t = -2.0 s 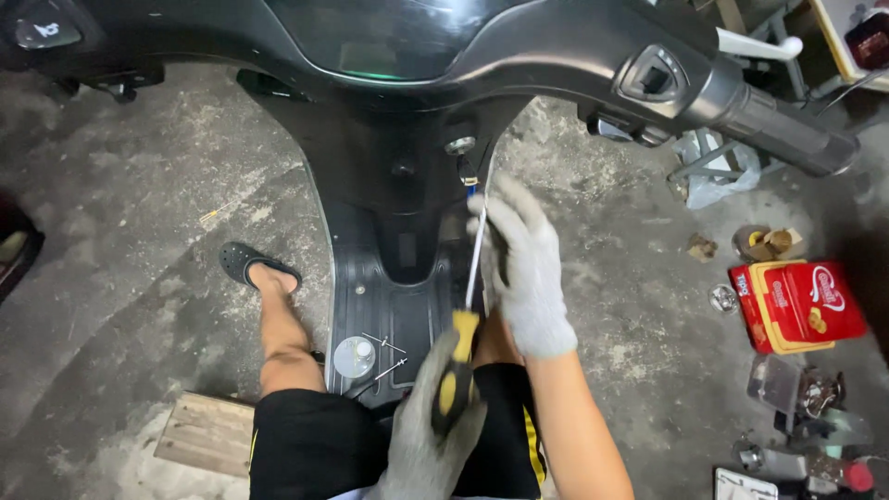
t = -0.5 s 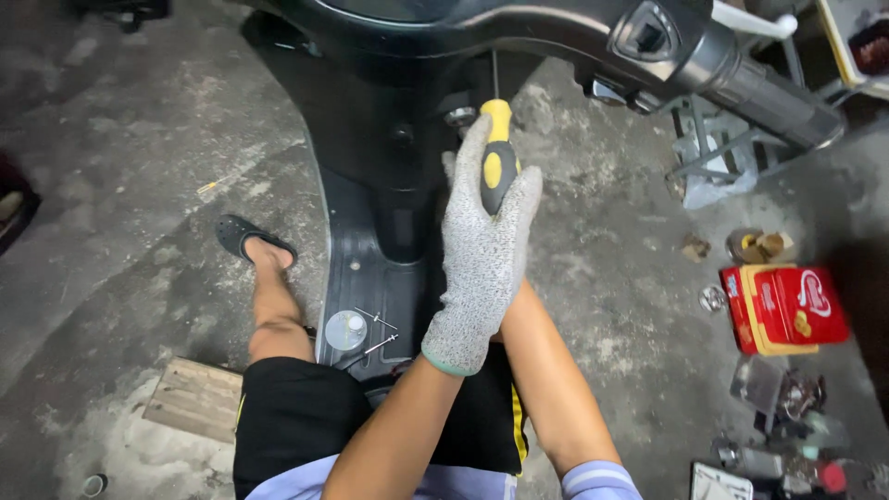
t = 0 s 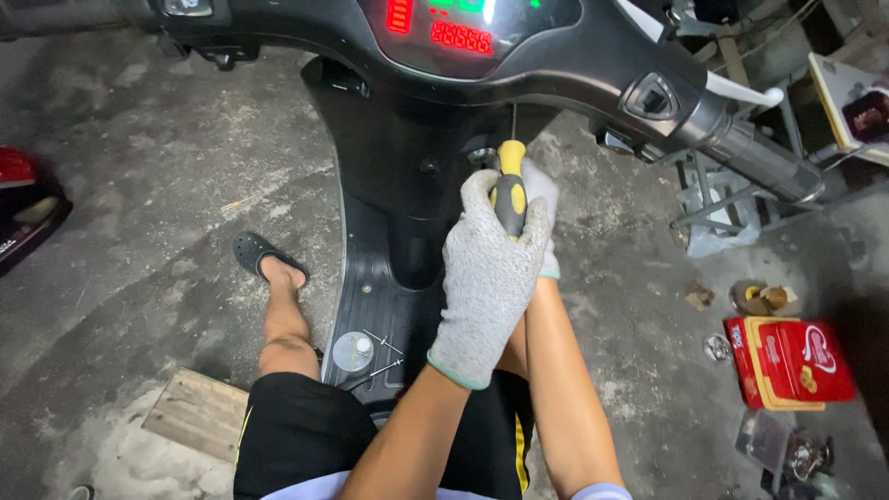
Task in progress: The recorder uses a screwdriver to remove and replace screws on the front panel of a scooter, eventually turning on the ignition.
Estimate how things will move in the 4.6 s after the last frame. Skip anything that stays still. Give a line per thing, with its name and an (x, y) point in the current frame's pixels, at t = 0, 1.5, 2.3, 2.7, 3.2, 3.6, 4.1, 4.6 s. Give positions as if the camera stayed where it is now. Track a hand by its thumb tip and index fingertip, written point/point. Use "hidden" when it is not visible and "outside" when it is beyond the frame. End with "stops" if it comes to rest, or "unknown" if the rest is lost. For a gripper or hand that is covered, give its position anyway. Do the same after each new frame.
yellow and black screwdriver: (511, 164) (526, 167) (505, 163) (508, 151) (509, 159) (516, 151) (510, 154) (504, 133)
left hand: (542, 206)/(496, 167) (521, 205)/(538, 216) (529, 211)/(485, 171) (534, 229)/(511, 172) (542, 213)/(512, 203) (520, 201)/(549, 216) (510, 193)/(531, 220) (501, 168)/(520, 182)
right hand: (528, 181)/(500, 175) (525, 103)/(505, 110) (508, 95)/(496, 101) (511, 92)/(501, 98) (508, 95)/(499, 101) (515, 98)/(507, 100) (516, 92)/(505, 98) (513, 92)/(495, 98)

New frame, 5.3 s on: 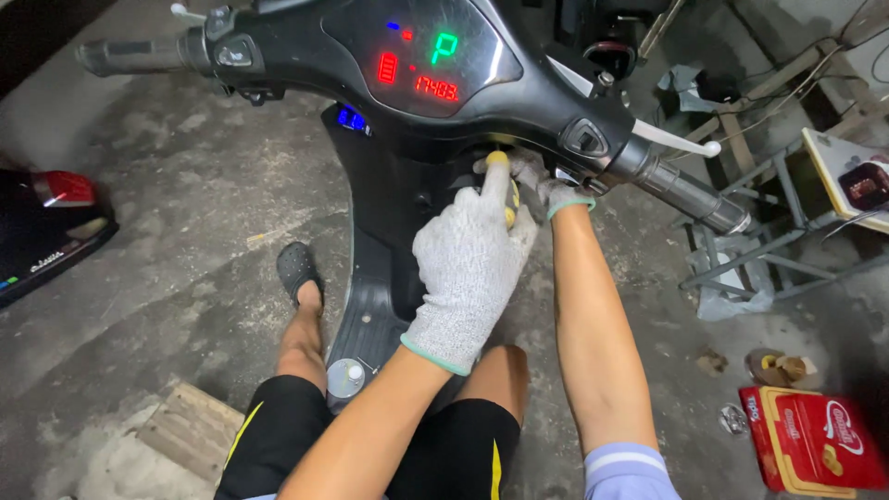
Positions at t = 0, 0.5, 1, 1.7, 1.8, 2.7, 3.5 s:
yellow and black screwdriver: (497, 167) (496, 166) (497, 168) (508, 186) (511, 172) hidden (434, 341)
left hand: (529, 213)/(497, 162) (500, 198)/(484, 170) (505, 205)/(492, 179) (534, 205)/(494, 198) (539, 192)/(505, 199) (522, 189)/(506, 187) (421, 358)/(416, 337)
right hand: (539, 135)/(517, 123) (505, 160)/(506, 137) (501, 169)/(504, 140) (499, 155)/(505, 124) (499, 155)/(505, 124) (523, 174)/(535, 151) (722, 120)/(715, 117)

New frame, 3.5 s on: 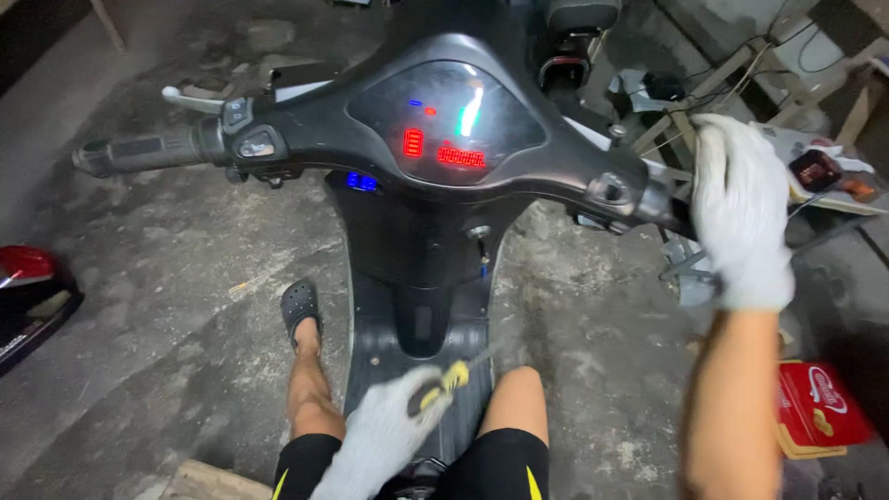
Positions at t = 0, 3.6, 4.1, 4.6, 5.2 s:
yellow and black screwdriver: (456, 375) hidden hidden (337, 469) (308, 433)
scooter handlebar with dashboard: (447, 132) (467, 143) stops
right hand: (714, 140)/(703, 135) (280, 192)/(301, 175) (287, 195)/(286, 185) (304, 274)/(288, 272) (381, 401)/(382, 391)

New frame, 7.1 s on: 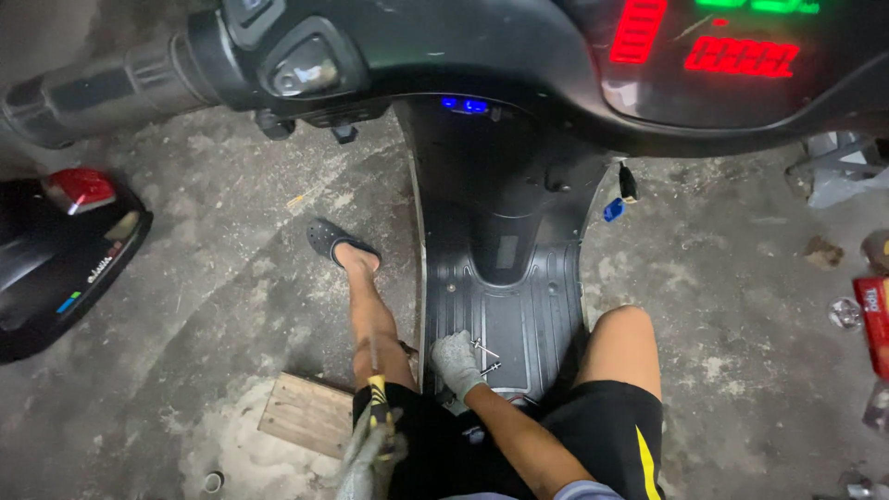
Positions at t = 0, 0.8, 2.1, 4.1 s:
yellow and black screwdriver: (376, 387) (452, 218) outside hidden
scooter handlebar with dashboard: (729, 35) (729, 35) outside outside
small metal screw: hidden (523, 377) hidden (642, 346)
left hand: (397, 480)/(392, 443) (466, 240)/(439, 220) (65, 90)/(60, 62) unknown
right hand: (440, 354)/(443, 354) (507, 382)/(510, 388) outside (670, 339)/(641, 333)

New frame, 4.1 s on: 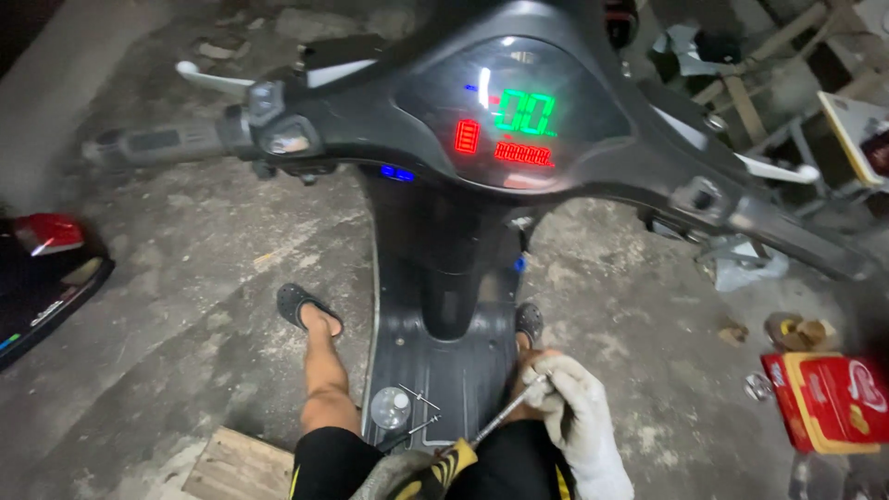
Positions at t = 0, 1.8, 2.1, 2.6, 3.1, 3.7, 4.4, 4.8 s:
yellow and black screwdriver: hidden (518, 407) (542, 312) (543, 278) (544, 274) (547, 272) (554, 274) (570, 272)
right hand: (559, 373)/(540, 369) (540, 318)/(528, 316) (539, 245)/(543, 232) (527, 241)/(530, 228) (534, 250)/(532, 236) (545, 234)/(541, 230) (545, 224)/(528, 224) (544, 224)/(534, 223)

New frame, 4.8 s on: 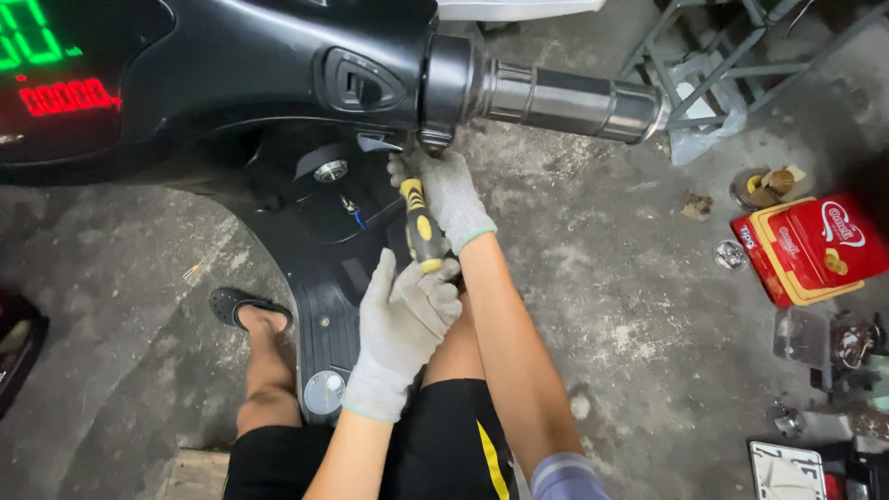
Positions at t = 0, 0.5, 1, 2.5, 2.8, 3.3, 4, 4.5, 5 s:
yellow and black screwdriver: (414, 199) (403, 197) (402, 197) (413, 185) (413, 186) (412, 185) (398, 183) (392, 188) (393, 207)
left hand: (391, 248)/(434, 248) (394, 247)/(414, 231) (395, 236)/(411, 231) (422, 232)/(429, 232) (440, 230)/(422, 229) (447, 232)/(424, 230) (415, 210)/(414, 200) (415, 219)/(404, 209) (422, 250)/(388, 228)
right hand: (410, 145)/(400, 147) (398, 148)/(386, 149) (408, 145)/(397, 144) (431, 142)/(426, 146) (416, 141)/(407, 149) (417, 132)/(407, 143) (434, 169)/(438, 164) (460, 201)/(459, 191) (431, 182)/(432, 167)

